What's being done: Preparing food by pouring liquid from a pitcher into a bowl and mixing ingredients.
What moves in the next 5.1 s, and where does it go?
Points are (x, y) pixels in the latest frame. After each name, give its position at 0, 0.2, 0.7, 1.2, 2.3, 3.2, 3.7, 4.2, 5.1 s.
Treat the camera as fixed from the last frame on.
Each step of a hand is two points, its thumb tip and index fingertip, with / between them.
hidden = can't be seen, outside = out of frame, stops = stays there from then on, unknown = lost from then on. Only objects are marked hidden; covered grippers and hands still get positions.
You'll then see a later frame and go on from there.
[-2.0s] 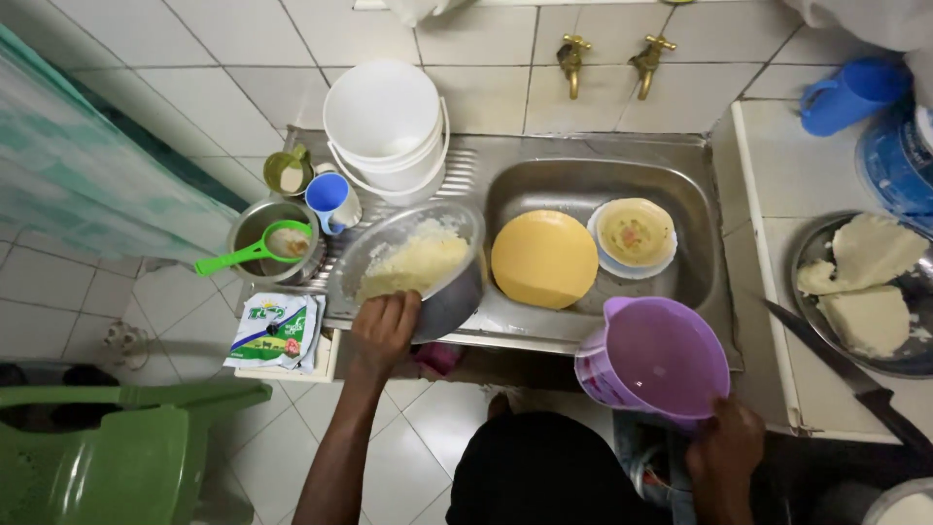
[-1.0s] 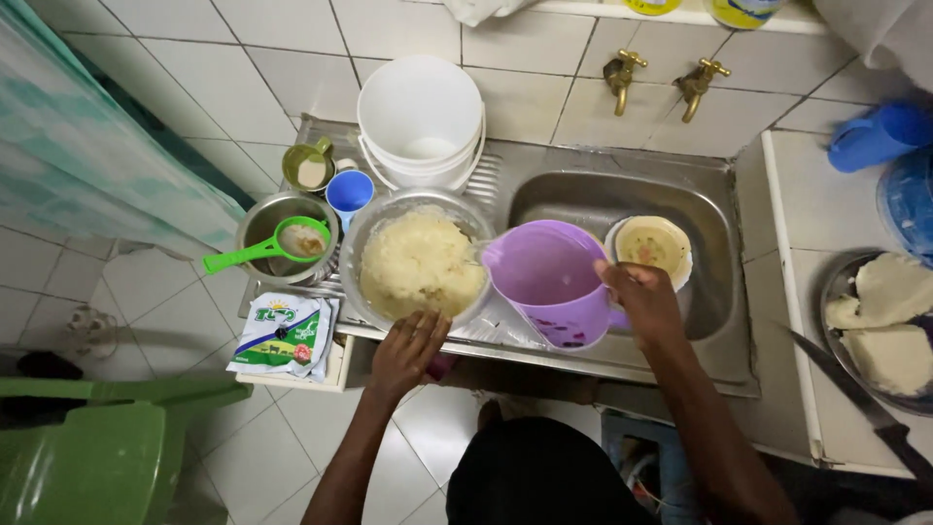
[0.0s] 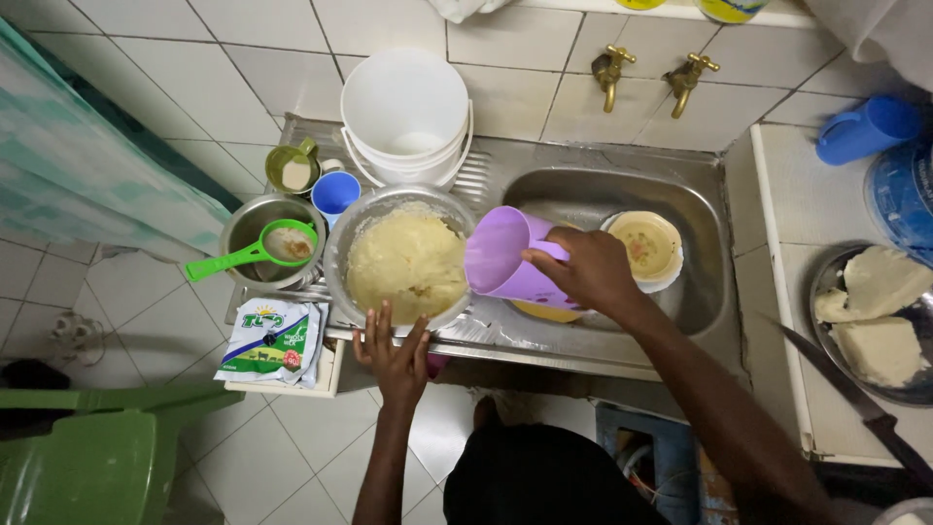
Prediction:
purple plastic pitcher: (522, 258) (524, 250) (545, 218) (541, 170) (622, 208) (635, 238) (654, 190) (672, 157) (674, 137)
brass tap: (687, 77) (687, 77) (687, 77) (687, 77) (687, 77) (687, 77) (657, 86) (664, 86) (678, 85)
left hand: (427, 335)/(426, 318) (428, 336)/(425, 321) (414, 336)/(364, 324) (408, 337)/(372, 325) (467, 373)/(503, 346) (689, 92)/(687, 58) (670, 61)/(655, 75) (731, 88)/(715, 85) (683, 69)/(686, 54)
right hand: (527, 253)/(546, 253) (513, 248)/(537, 245) (486, 246)/(517, 242) (480, 243)/(500, 235) (618, 227)/(643, 224) (665, 242)/(655, 254) (661, 202)/(660, 210) (663, 176)/(671, 179) (657, 168)/(669, 172)

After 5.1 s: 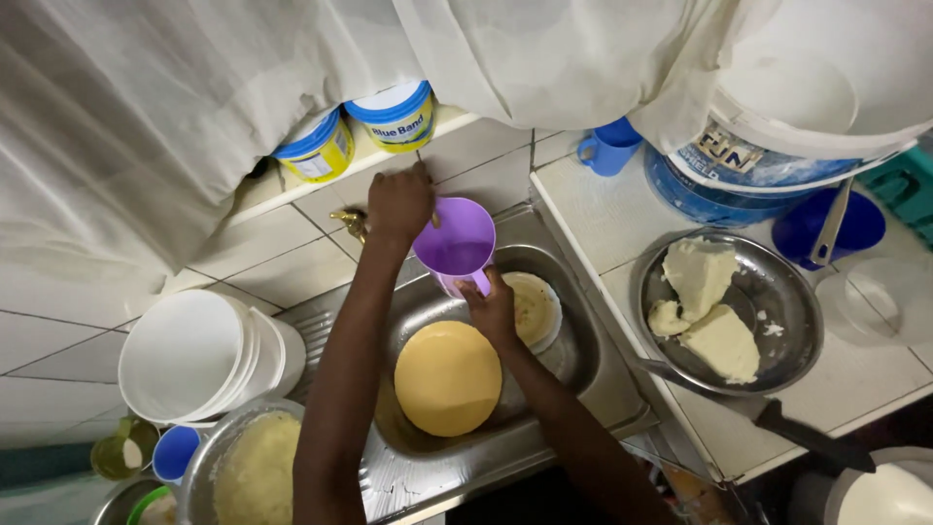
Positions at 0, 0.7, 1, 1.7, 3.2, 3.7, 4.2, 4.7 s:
left hand: (426, 190)/(424, 173) (425, 180)/(425, 168) (433, 185)/(412, 175) (434, 182)/(427, 173) (364, 203)/(364, 196) (382, 216)/(384, 205) (375, 210)/(381, 211) (376, 214)/(381, 212)

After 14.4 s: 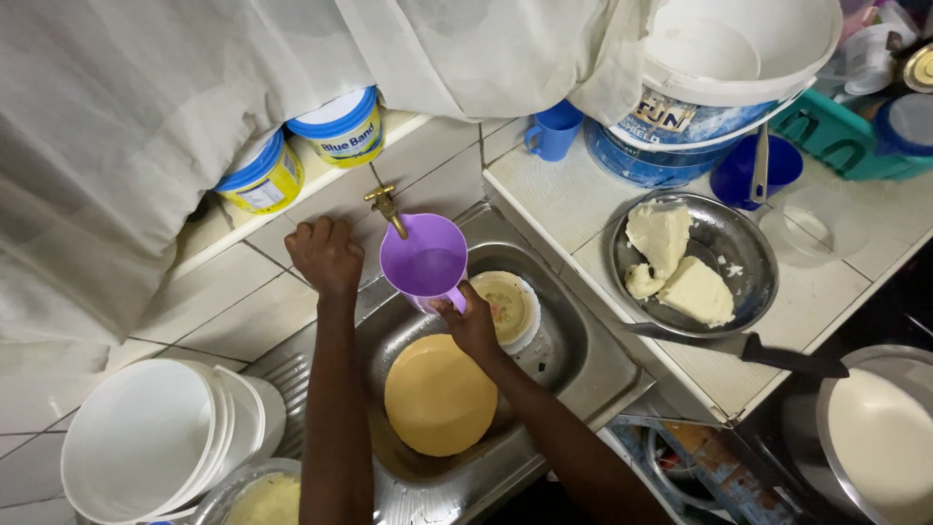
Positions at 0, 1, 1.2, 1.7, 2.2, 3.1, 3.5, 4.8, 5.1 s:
left hand: (340, 241)/(344, 236) (342, 241)/(344, 238) (340, 236)/(343, 235) (315, 254)/(299, 261) (395, 289)/(381, 294) (485, 473)/(485, 454) (292, 304)/(300, 308) (304, 212)/(315, 228) (306, 212)/(315, 230)
right hand: (426, 297)/(439, 294) (428, 297)/(443, 296) (427, 298)/(441, 293) (434, 292)/(442, 282) (404, 276)/(408, 275) (440, 301)/(447, 294) (430, 301)/(445, 296) stops

